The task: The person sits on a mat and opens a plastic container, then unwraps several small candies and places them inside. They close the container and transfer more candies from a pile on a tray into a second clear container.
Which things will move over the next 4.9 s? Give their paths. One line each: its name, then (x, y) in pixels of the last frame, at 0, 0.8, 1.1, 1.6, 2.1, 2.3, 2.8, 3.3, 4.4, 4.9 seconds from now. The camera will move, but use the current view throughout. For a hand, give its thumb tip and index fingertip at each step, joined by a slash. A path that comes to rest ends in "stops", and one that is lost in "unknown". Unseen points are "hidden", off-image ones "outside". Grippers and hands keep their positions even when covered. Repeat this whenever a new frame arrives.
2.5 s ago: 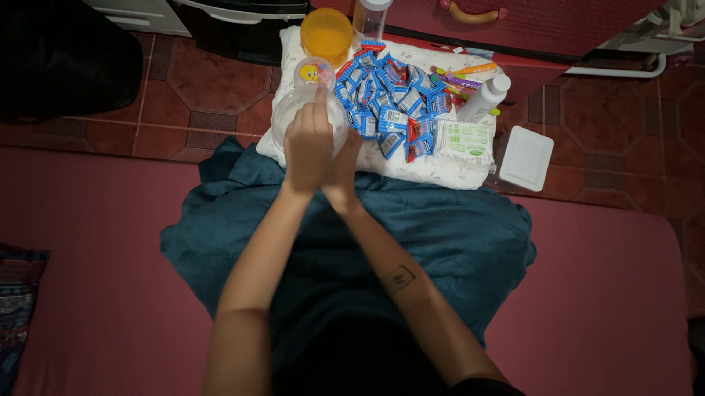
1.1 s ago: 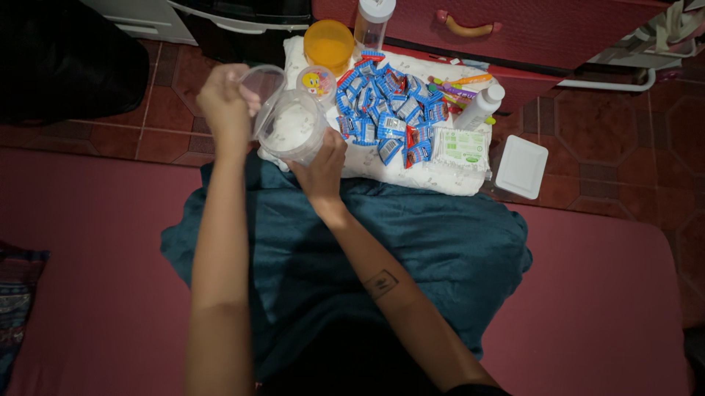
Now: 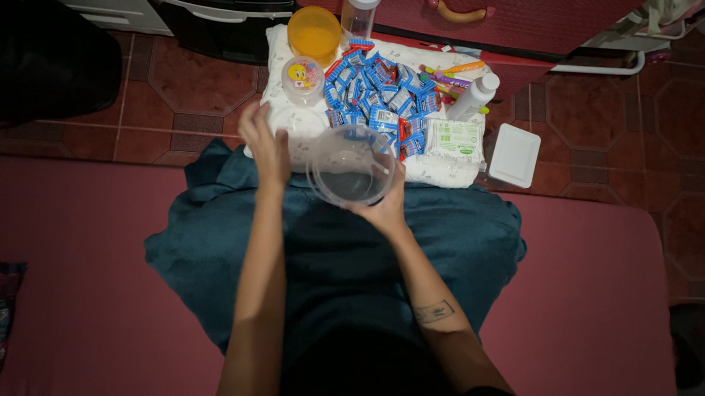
clear round plastic container: (351, 166) (335, 149) (342, 149) (345, 156) stops
blue and red candy packet: hidden hidden (384, 143) (339, 167) (338, 162) (339, 163) (339, 172) (340, 167) hidden (345, 157)
blue and red candy packet: (412, 128) (412, 128) (412, 128) (412, 128) (396, 130) (390, 130) (354, 140) (349, 144) (356, 135) (355, 138)
left hand: (287, 132)/(271, 105) (340, 189)/(301, 127) (344, 186)/(310, 127) (346, 189)/(318, 140) (346, 188)/(319, 135) (346, 188)/(319, 136) (346, 190)/(324, 141) (346, 187)/(321, 138) (350, 181)/(314, 139) (349, 185)/(312, 139)
right hand: (343, 204)/(386, 154) (384, 130)/(366, 109) (390, 164)/(387, 147) (367, 177)/(347, 168) (388, 152)/(385, 131) (391, 139)/(392, 117) (362, 167)/(352, 159) (375, 161)/(369, 150) (341, 183)/(337, 161) (383, 155)/(381, 145)

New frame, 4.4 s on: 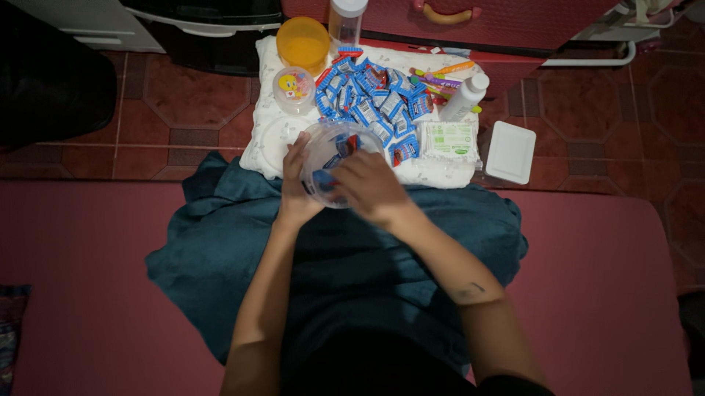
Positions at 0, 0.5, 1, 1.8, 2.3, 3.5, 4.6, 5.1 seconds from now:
clear round plastic container: (340, 163) (340, 164) (340, 163) (342, 162) (340, 163) (348, 162) (349, 162) (354, 160)
blue and red candy packet: (404, 150) (400, 147) (397, 144) (322, 166) (317, 171) hidden hidden hidden
blue and red candy packet: hidden hidden hidden (382, 131) (382, 131) (407, 154) (331, 148) hidden
left hand: (345, 190)/(307, 151) (345, 193)/(305, 151) (348, 194)/(301, 144) (345, 180)/(297, 158) (350, 189)/(300, 157) (365, 192)/(309, 148) (362, 191)/(312, 154) (381, 194)/(321, 160)
right hand: (336, 193)/(331, 172) (376, 163)/(373, 153) (394, 172)/(390, 154) (315, 165)/(319, 156) (318, 179)/(308, 160) (425, 132)/(428, 131) (336, 149)/(336, 136) (385, 155)/(391, 140)

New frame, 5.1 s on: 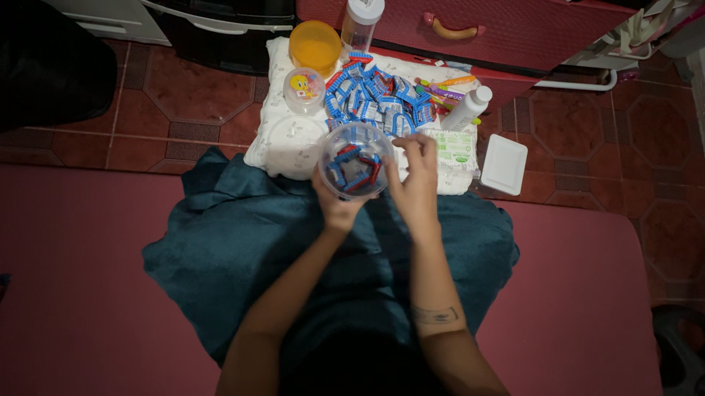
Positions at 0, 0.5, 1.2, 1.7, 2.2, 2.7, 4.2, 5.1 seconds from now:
clear round plastic container: (356, 162) (372, 160) (382, 172) (382, 175) (382, 176) (382, 173) stops
blue and red candy packet: (401, 125) (401, 125) (401, 125) (401, 125) (401, 125) (401, 129) (376, 154) (381, 158)
left hand: (381, 196)/(323, 160) (362, 212)/(333, 166) (388, 220)/(371, 179) (394, 218)/(375, 175) (371, 221)/(378, 181) (377, 222)/(374, 182) (380, 217)/(375, 170) (379, 214)/(376, 160)
right hand: (389, 157)/(396, 143) (402, 144)/(403, 132) (400, 161)/(404, 142) (398, 140)/(409, 120) (398, 136)/(405, 117) (394, 135)/(399, 119) (369, 164)/(364, 153) (397, 131)/(407, 124)

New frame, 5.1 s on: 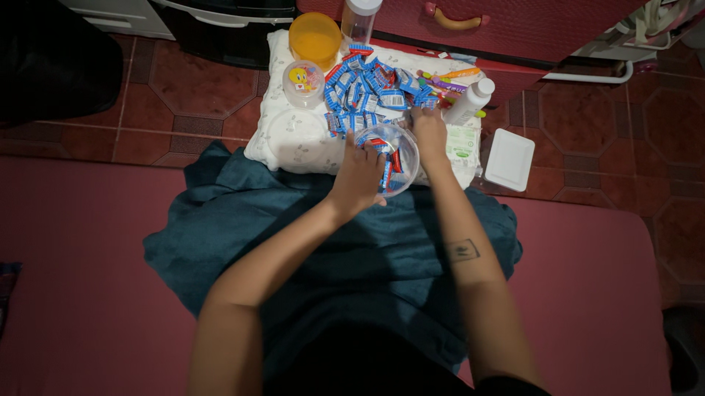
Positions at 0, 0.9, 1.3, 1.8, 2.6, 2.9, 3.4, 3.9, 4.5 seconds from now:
blue and red candy packet: (414, 117) (369, 138) (365, 145) (381, 148) hidden hidden hidden hidden hidden
blue and red candy packet: hidden hidden hidden hidden (373, 122) (382, 121) (426, 136) (401, 156) hidden
left hand: (382, 207)/(380, 152) (383, 205)/(370, 157) (386, 204)/(369, 165) (388, 208)/(369, 161) (387, 209)/(377, 150) (389, 210)/(377, 149) (386, 212)/(402, 167) (386, 206)/(385, 164) (389, 203)/(381, 159)
right hand: (403, 124)/(412, 117) (381, 152)/(381, 142) (372, 153)/(375, 149) (406, 160)/(398, 141) (384, 128)/(383, 112) (384, 131)/(379, 108) (438, 149)/(429, 128) (424, 178)/(405, 168) (392, 177)/(391, 174)

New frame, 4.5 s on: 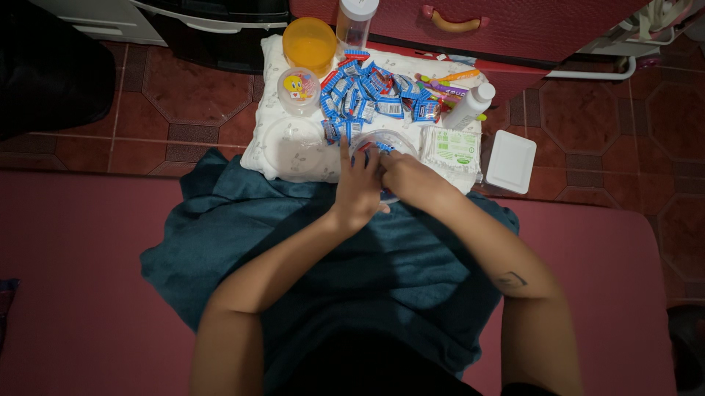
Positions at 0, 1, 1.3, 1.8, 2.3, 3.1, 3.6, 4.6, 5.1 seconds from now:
blue and red candy packet: (390, 108) (390, 108) (390, 108) (399, 106) (369, 154) (359, 151) hidden hidden hidden
blue and red candy packet: (426, 110) (426, 110) (426, 110) (426, 110) (426, 110) (426, 110) (426, 110) (414, 110) (413, 117)
left hand: (387, 212)/(378, 167) (382, 209)/(373, 167) (380, 210)/(377, 169) (374, 205)/(378, 178) (372, 202)/(373, 178) (372, 202)/(366, 185) (376, 202)/(370, 174) (378, 199)/(341, 137) (379, 199)/(344, 139)
right hand: (389, 185)/(388, 182) (412, 131)/(410, 120) (394, 115)/(394, 90) (403, 118)/(404, 102) (383, 168)/(374, 159) (365, 157)/(362, 146) (373, 156)/(364, 148) (422, 112)/(418, 105) (421, 127)/(425, 111)

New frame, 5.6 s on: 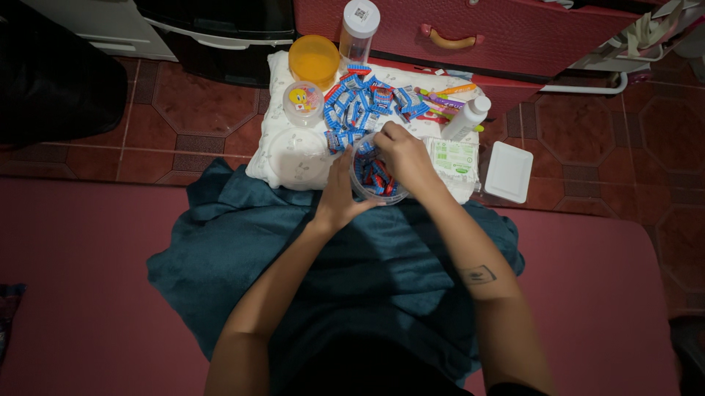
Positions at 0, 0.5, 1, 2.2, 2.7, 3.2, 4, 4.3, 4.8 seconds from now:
blue and red candy packet: (407, 99) (407, 99) (402, 101) (375, 144) (385, 148) (386, 147) hidden hidden hidden
blue and red candy packet: (381, 99) (381, 99) (381, 99) (381, 99) (381, 99) (390, 105) (419, 111) (406, 138) (397, 140)
left hand: (382, 206)/(348, 147) (377, 210)/(375, 155) (377, 210)/(372, 151) (379, 211)/(374, 152) (385, 187)/(380, 145) (385, 178)/(379, 147) (375, 173)/(379, 144) stops
right hand: (384, 152)/(378, 142) (379, 152)/(380, 145) (405, 95)/(410, 78) (377, 151)/(387, 142) (391, 160)/(385, 147) (394, 110)/(398, 84) (417, 137)/(428, 123) (400, 164)/(409, 145) (395, 161)/(402, 149)

